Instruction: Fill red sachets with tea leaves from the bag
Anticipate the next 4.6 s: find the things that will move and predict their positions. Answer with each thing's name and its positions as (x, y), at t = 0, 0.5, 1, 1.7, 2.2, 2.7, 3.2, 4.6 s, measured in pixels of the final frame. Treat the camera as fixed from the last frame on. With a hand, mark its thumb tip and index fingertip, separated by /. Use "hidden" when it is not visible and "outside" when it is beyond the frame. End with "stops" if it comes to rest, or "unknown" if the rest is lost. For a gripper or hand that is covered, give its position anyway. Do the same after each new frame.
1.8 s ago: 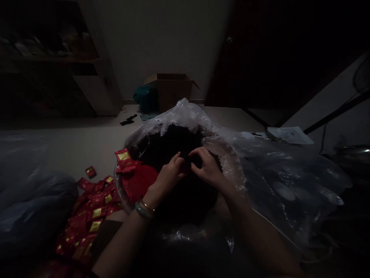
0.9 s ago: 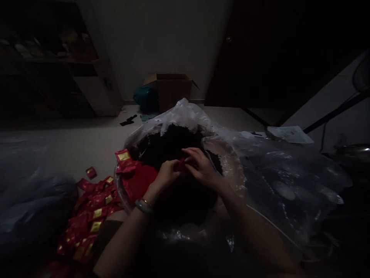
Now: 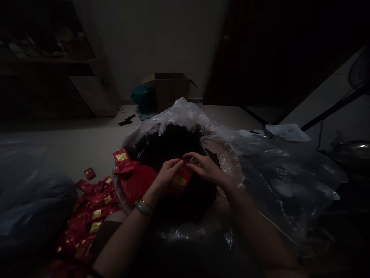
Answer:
red sachet with gold label: (181, 175) (186, 165) (183, 163) (181, 171) (179, 168) (181, 168) (177, 169) (182, 175)
left hand: (187, 161)/(188, 164) (193, 181)/(190, 175) (190, 168)/(188, 162) (186, 163)/(186, 166) (188, 173)/(185, 167) (186, 164)/(186, 166) (188, 166)/(185, 162) (192, 174)/(190, 172)
right hand: (187, 165)/(181, 158) (191, 157)/(190, 147) (188, 162)/(182, 149) (186, 159)/(184, 163) (183, 167)/(180, 166) (186, 160)/(186, 157) (193, 163)/(195, 155) (193, 170)/(187, 158)

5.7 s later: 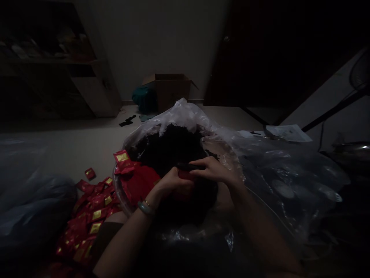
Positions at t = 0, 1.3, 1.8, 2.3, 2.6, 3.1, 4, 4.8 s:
red sachet with gold label: (184, 183) (184, 181) (184, 181) (180, 173) (179, 175) (184, 176) hidden hidden
small black corded heat sealer: (190, 167) (190, 165) (189, 166) (199, 161) (200, 164) hidden hidden (202, 167)
left hand: (195, 186)/(195, 176) (194, 183)/(194, 175) (195, 183)/(194, 174) (183, 159)/(181, 159) (179, 157)/(179, 159) (185, 162)/(184, 163) unknown
right hand: (191, 173)/(185, 168) (190, 170)/(185, 164) (190, 170)/(185, 164) (196, 166)/(198, 163) (196, 165)/(196, 162) (187, 163)/(187, 166) (175, 177)/(173, 151) (162, 193)/(158, 187)

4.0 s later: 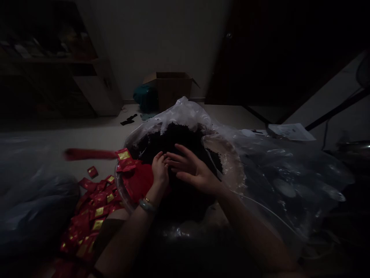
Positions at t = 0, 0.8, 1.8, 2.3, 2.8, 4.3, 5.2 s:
red sachet with gold label: hidden hidden (153, 180) (154, 180) (158, 175) (181, 158) (184, 160)
right hand: (176, 175)/(175, 149) (164, 190)/(159, 185) (161, 195)/(160, 185) (161, 195)/(159, 184) (163, 187)/(163, 167) (186, 157)/(186, 161) (186, 155)/(179, 159)

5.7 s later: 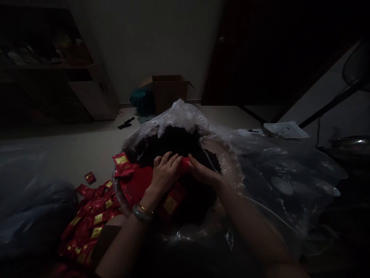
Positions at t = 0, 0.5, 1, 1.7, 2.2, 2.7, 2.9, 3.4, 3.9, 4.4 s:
red sachet with gold label: (183, 165) (179, 163) (166, 157) (167, 157) (168, 158) (178, 164) (181, 167) (178, 166) stops
red sachet with gold label: (172, 202) (172, 202) (172, 203) (184, 213) stops
left hand: (180, 170)/(182, 157) (177, 167)/(176, 159) (171, 160)/(165, 150) (172, 161)/(166, 151) (174, 162)/(167, 151) (179, 171)/(178, 158) (185, 174)/(183, 161) (184, 171)/(180, 160) (183, 172)/(178, 155) (182, 173)/(181, 164)

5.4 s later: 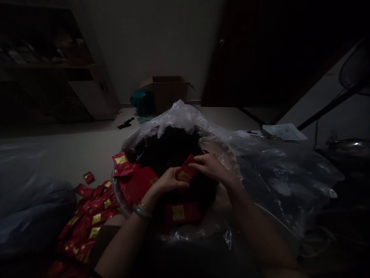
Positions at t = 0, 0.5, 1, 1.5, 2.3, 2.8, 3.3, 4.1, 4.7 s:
red sachet with gold label: (186, 171) (186, 172) (183, 176) (181, 180) (182, 176) (181, 177) (182, 177) (177, 170) (179, 174)
small black corded heat sealer: (200, 166) (200, 166) (200, 166) (200, 166) hidden hidden hidden (198, 154) (189, 157)
left hand: (190, 187)/(190, 177) (186, 190)/(186, 183) (189, 186)/(191, 177) (182, 172)/(182, 171) (181, 169)/(178, 153) (180, 166)/(178, 169) (188, 171)/(188, 170) (187, 167)/(186, 164) (189, 170)/(190, 171)
right hand: (189, 165)/(191, 169) (190, 165)/(189, 169) (185, 179)/(185, 181) (187, 170)/(184, 156) (189, 166)/(189, 168) (184, 167)/(184, 167) (182, 164)/(183, 166) (194, 162)/(195, 160) (185, 169)/(186, 161)

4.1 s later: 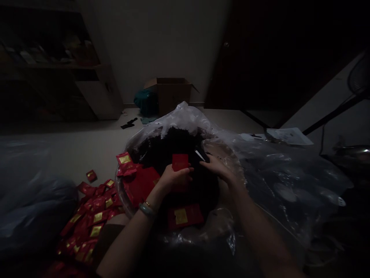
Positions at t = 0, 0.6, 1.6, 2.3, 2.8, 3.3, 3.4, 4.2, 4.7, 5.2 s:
red sachet with gold label: (181, 171) (182, 176) (188, 179) (190, 186) (188, 181) (189, 184) (189, 184) (189, 187) (189, 187) (188, 192)
small black corded heat sealer: (202, 156) (193, 158) (197, 155) (197, 155) (197, 154) (195, 167) stops
left hand: (191, 169)/(189, 166) (193, 172)/(193, 173) (188, 166)/(185, 164) (190, 168)/(190, 172) (197, 175)/(194, 171) (199, 180)/(197, 177) (200, 180)/(197, 177) (201, 180)/(198, 177) (192, 167)/(191, 170) (189, 164)/(185, 174)
right hand: (197, 164)/(198, 162) (188, 171)/(189, 163) (190, 167)/(192, 158) (189, 168)/(191, 157) (191, 162)/(192, 156) (190, 173)/(190, 169) (190, 173)/(190, 170) (188, 171)/(190, 170) (190, 169)/(191, 170) (191, 168)/(191, 171)

